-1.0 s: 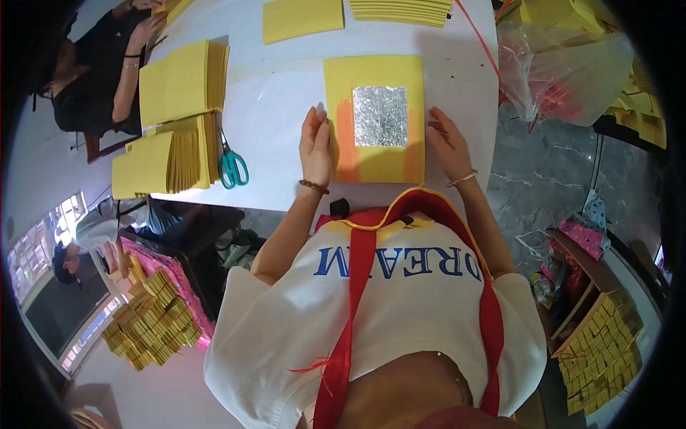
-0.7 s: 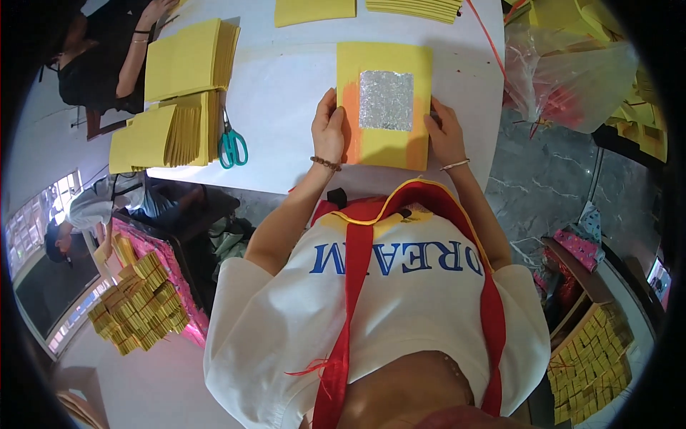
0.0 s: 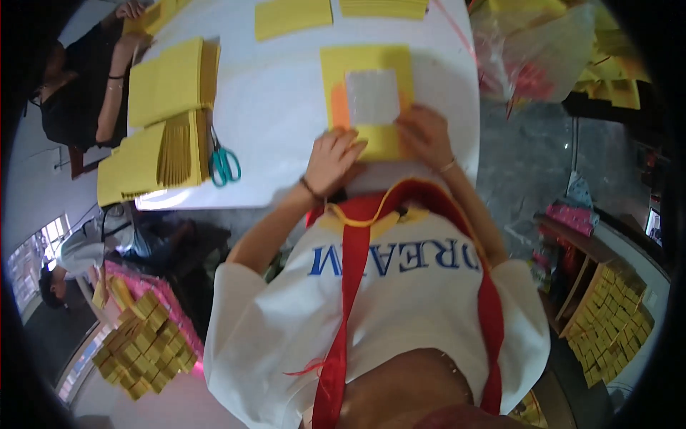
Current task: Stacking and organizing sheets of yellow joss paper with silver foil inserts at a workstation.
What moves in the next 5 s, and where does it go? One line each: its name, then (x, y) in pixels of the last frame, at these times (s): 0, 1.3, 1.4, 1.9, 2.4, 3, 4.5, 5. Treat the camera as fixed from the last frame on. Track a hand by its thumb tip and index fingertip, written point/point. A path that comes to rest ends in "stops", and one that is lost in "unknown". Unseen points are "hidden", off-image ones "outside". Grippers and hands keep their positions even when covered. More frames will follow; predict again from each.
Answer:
thin bunch of yellow joss paper with silver foil: hidden (370, 97) (370, 97) (370, 96) (369, 96) (371, 96) (370, 106) (390, 110)
left hand: (358, 167)/(363, 142) (356, 154)/(359, 138) (357, 152)/(358, 140) (353, 135)/(352, 133) (352, 131)/(352, 132) (353, 135)/(350, 136) (343, 146)/(344, 129) (343, 111)/(326, 70)
right hand: (404, 129)/(403, 118) (413, 136)/(408, 128) (416, 134)/(408, 128) (422, 128)/(409, 126) (412, 135)/(408, 124) (412, 137)/(408, 123) (412, 127)/(436, 98) (433, 136)/(420, 115)

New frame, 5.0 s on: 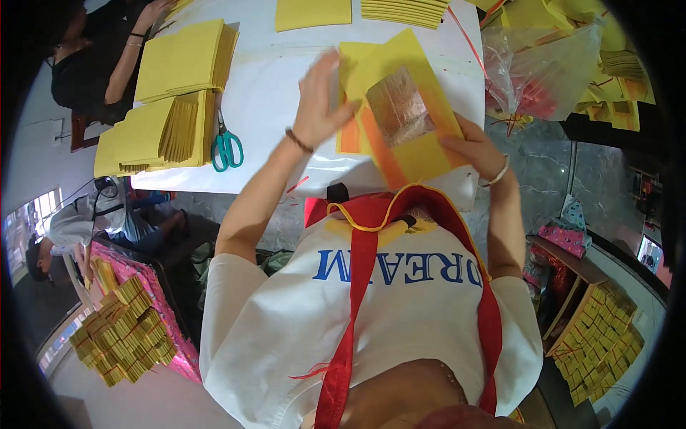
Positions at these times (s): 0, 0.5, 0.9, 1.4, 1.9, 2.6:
thin bunch of yellow joss paper with silver foil: (401, 109) (386, 95) (393, 90) (399, 100) (392, 125) (384, 120)
left hand: (354, 105)/(342, 63) (355, 90)/(333, 39) (352, 87)/(347, 50) (344, 120)/(366, 107) (349, 145)/(367, 136) (347, 133)/(345, 130)
right hand: (442, 139)/(429, 118) (421, 117)/(421, 78) (417, 93)/(405, 65) (426, 96)/(419, 89) (420, 125)/(412, 117) (418, 138)/(413, 130)

